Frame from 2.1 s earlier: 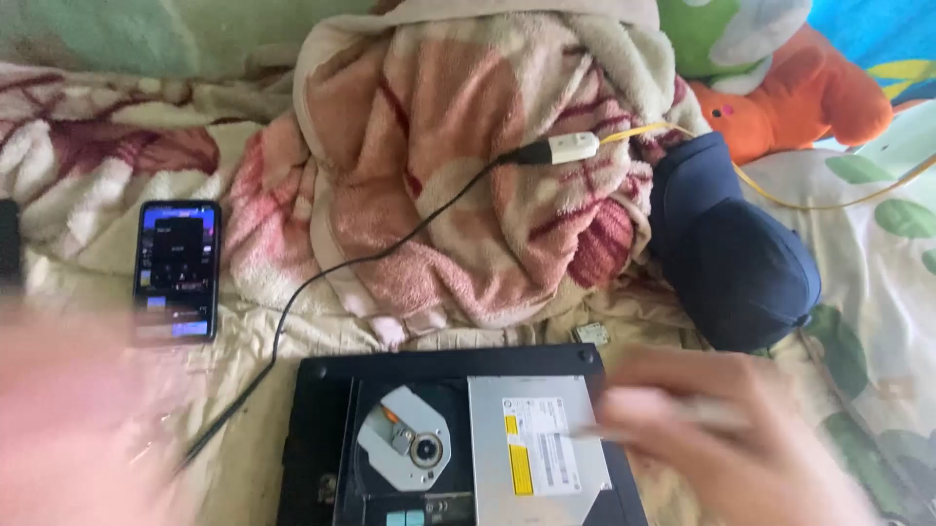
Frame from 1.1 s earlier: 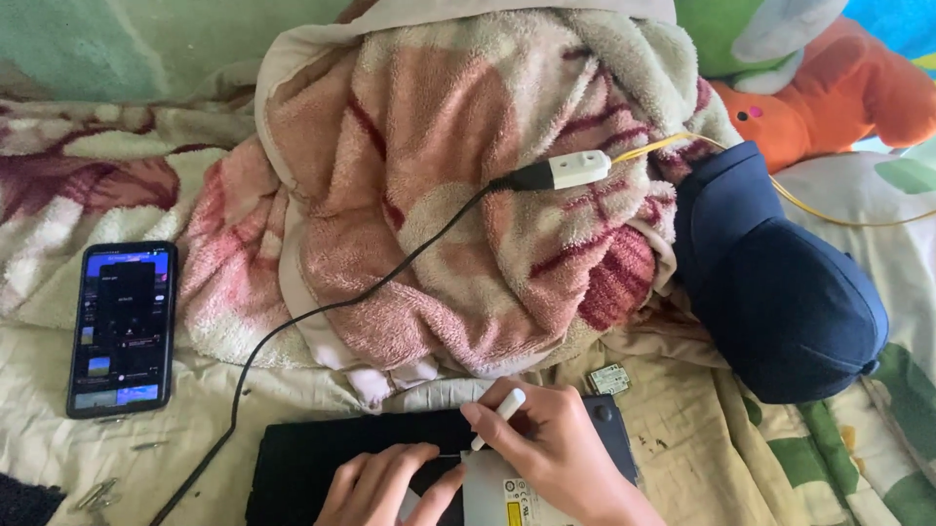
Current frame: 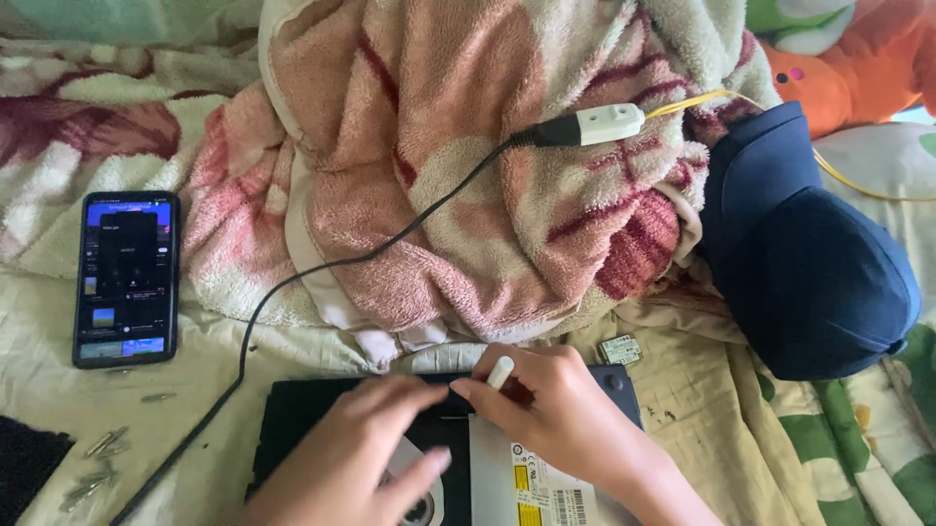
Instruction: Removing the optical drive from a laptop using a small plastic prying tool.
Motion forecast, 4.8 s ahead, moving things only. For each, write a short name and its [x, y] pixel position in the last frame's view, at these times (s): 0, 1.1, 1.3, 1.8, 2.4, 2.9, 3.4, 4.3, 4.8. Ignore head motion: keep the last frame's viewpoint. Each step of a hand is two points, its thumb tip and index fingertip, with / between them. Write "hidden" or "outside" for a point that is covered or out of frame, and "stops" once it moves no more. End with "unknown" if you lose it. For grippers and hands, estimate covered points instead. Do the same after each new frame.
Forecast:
white mini screwdriver: [497, 377] [489, 389] [486, 388] [493, 384] [488, 390] [485, 390] [483, 391] [488, 391] [494, 380]
left hand: [446, 453]/[451, 392] [490, 415]/[480, 404] [492, 412]/[483, 401] [495, 415]/[484, 403] [497, 414]/[493, 404] [499, 415]/[509, 396] [500, 410]/[486, 405] [485, 407]/[505, 400] [490, 405]/[507, 363]
right hand: [461, 388]/[480, 398] [473, 383]/[502, 388] [481, 368]/[486, 383] [475, 391]/[500, 390] [485, 385]/[490, 376] [464, 363]/[529, 394] [477, 372]/[527, 386] [481, 399]/[482, 376] [479, 397]/[492, 373]

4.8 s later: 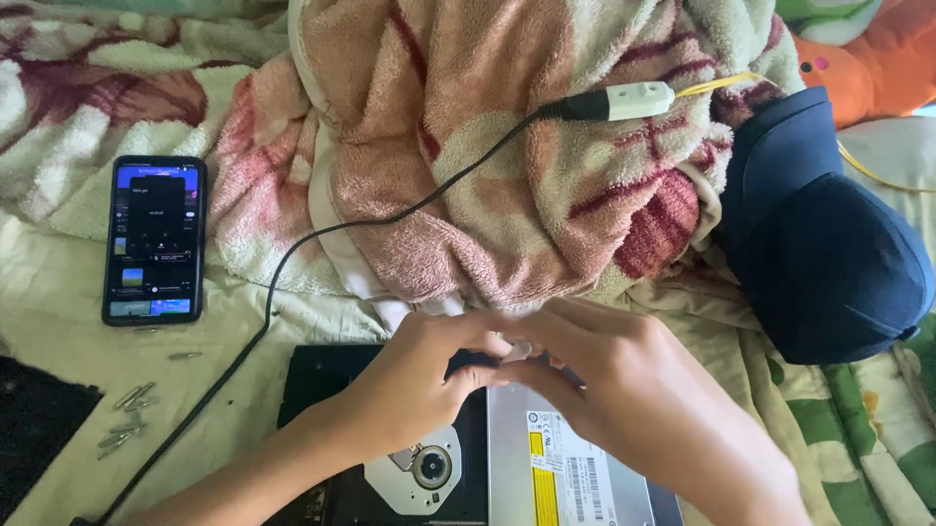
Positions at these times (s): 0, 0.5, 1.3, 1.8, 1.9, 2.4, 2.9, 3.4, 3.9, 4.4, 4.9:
white mini screwdriver: [516, 352] [514, 345] [506, 338] [505, 335] [506, 336] [511, 360] [513, 351] [513, 344] [497, 330] [514, 354] [506, 350]
left hand: [511, 377]/[528, 337] [509, 382]/[529, 330] [512, 381]/[524, 350] [521, 393]/[521, 342] [521, 387]/[523, 337] [526, 390]/[534, 318] [506, 373]/[539, 313] [501, 371]/[526, 324] [510, 383]/[518, 324] [515, 376]/[535, 311] [502, 364]/[523, 331]
right hand: [504, 365]/[516, 344] [496, 369]/[519, 352] [488, 353]/[515, 332] [490, 340]/[534, 354] [482, 342]/[542, 360] [503, 338]/[550, 351] [514, 358]/[527, 356] [484, 357]/[509, 332] [491, 339]/[520, 347] [518, 344]/[528, 349] [499, 342]/[520, 335]

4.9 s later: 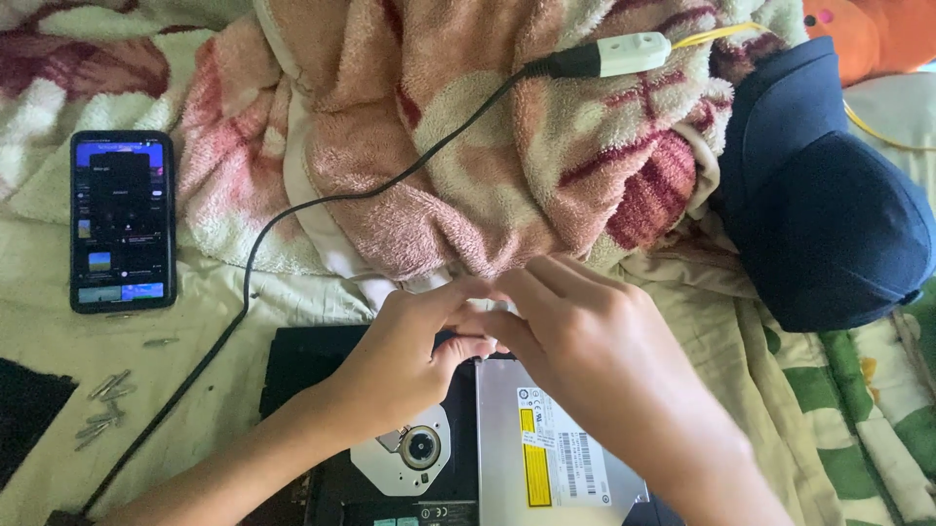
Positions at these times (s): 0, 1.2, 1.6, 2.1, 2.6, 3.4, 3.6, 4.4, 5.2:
white mini screwdriver: [493, 324] [480, 303] [499, 327] [494, 309] [486, 300] [493, 327] [489, 322] [482, 348] [488, 339]
left hand: [490, 340]/[512, 305] [503, 356]/[512, 298] [495, 338]/[528, 278] [496, 345]/[516, 293] [500, 354]/[510, 283] [500, 345]/[515, 306] [486, 340]/[519, 294] [462, 460]/[457, 332] [405, 513]/[454, 343]
right hand: [484, 317]/[506, 308] [478, 310]/[504, 317] [512, 313]/[523, 322] [494, 311]/[504, 296] [475, 308]/[514, 316] [487, 296]/[542, 327] [499, 322]/[498, 306] [475, 318]/[536, 342] [496, 335]/[526, 347]

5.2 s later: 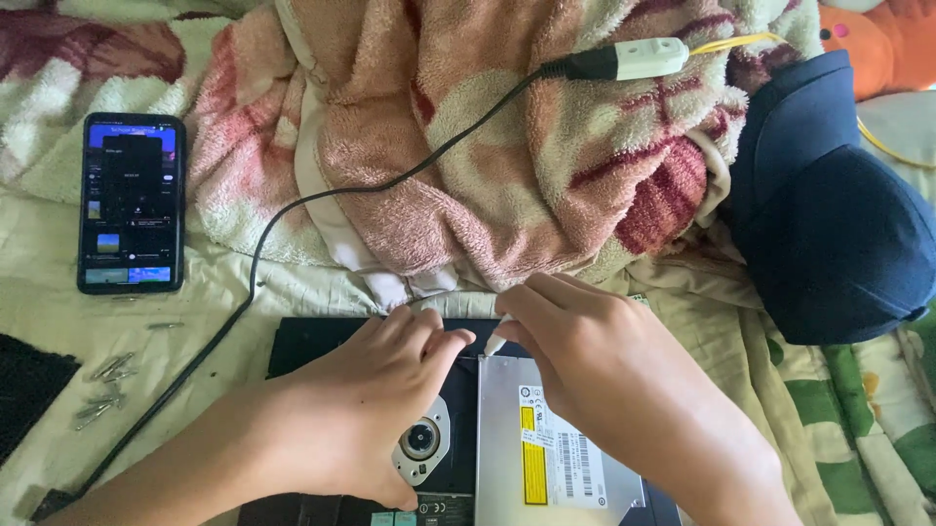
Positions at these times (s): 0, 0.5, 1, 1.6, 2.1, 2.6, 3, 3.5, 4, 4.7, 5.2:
white mini screwdriver: [497, 336] [491, 334] [497, 329] [504, 324] [485, 317] [639, 354] [786, 438] [742, 419] [519, 363] [503, 400] [507, 430]
left hand: [406, 508]/[460, 340] [508, 358]/[519, 343] [501, 351]/[493, 349] [498, 332]/[512, 350] [482, 357]/[491, 329] [658, 396]/[617, 418] [785, 444]/[741, 450] [745, 434]/[714, 466] [552, 334]/[565, 354] [495, 434]/[446, 406] [480, 485]/[460, 446]
right hand: [505, 332]/[535, 345] [485, 303]/[555, 347] [498, 311]/[537, 327] [623, 312]/[644, 290] [835, 514]/[836, 523] [726, 503]/[716, 482] [718, 492]/[704, 485] [749, 484]/[741, 486] [698, 420]/[695, 428] [608, 421]/[610, 412] [614, 436]/[603, 420]

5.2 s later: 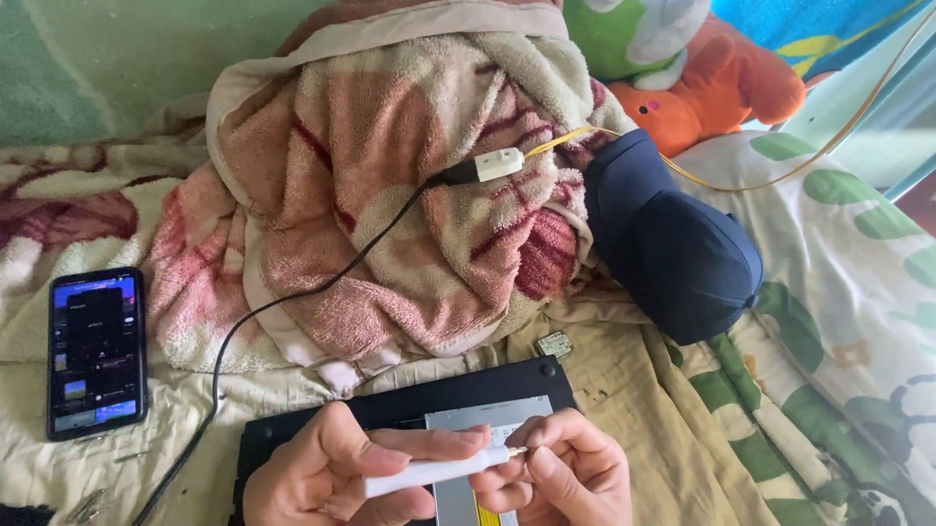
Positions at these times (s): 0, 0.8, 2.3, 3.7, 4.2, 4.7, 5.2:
white mini screwdriver: [442, 469] [439, 471] [444, 476] [454, 503] [461, 444] [543, 424] [562, 419]
left hand: [413, 508]/[392, 480] [413, 502]/[394, 482] [396, 507]/[395, 487] outside [493, 466]/[453, 432] [573, 438]/[552, 407] [403, 521]/[433, 430]
right hand: [538, 457]/[529, 447] [528, 458]/[524, 450] [531, 476]/[532, 466] [521, 481]/[518, 471] [515, 471]/[509, 452] [524, 453]/[552, 465] [546, 430]/[551, 437]

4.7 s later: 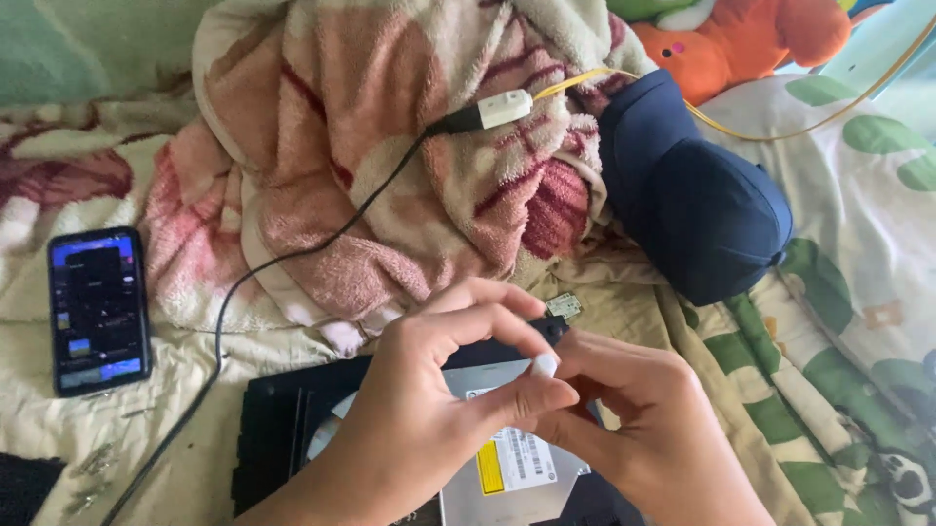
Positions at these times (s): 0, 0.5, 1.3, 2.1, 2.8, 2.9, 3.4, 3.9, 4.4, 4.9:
white mini screwdriver: [538, 374] [562, 373] [498, 388] [486, 385] [480, 391] [479, 391] [482, 393] [477, 382] [488, 387] [480, 387]
silver optical drive with open tray: [442, 456] [442, 456] [289, 429] [320, 426] [325, 435] [326, 435] [326, 420] stops
left hand: [568, 386]/[547, 355] [402, 474]/[430, 386] [335, 507]/[327, 366] [451, 489]/[436, 391] [445, 490]/[437, 393] [446, 491]/[440, 396] [466, 410]/[484, 375] [488, 376]/[493, 361] [479, 400]/[496, 338] [489, 402]/[492, 362]
right hand: [518, 405]/[548, 418] [545, 383]/[550, 392] [482, 382]/[495, 394] [467, 384]/[488, 399] [460, 393]/[480, 408] [459, 395]/[479, 408] [456, 410]/[507, 410] [522, 397]/[501, 347] [488, 388]/[477, 373] [474, 395]/[462, 354]

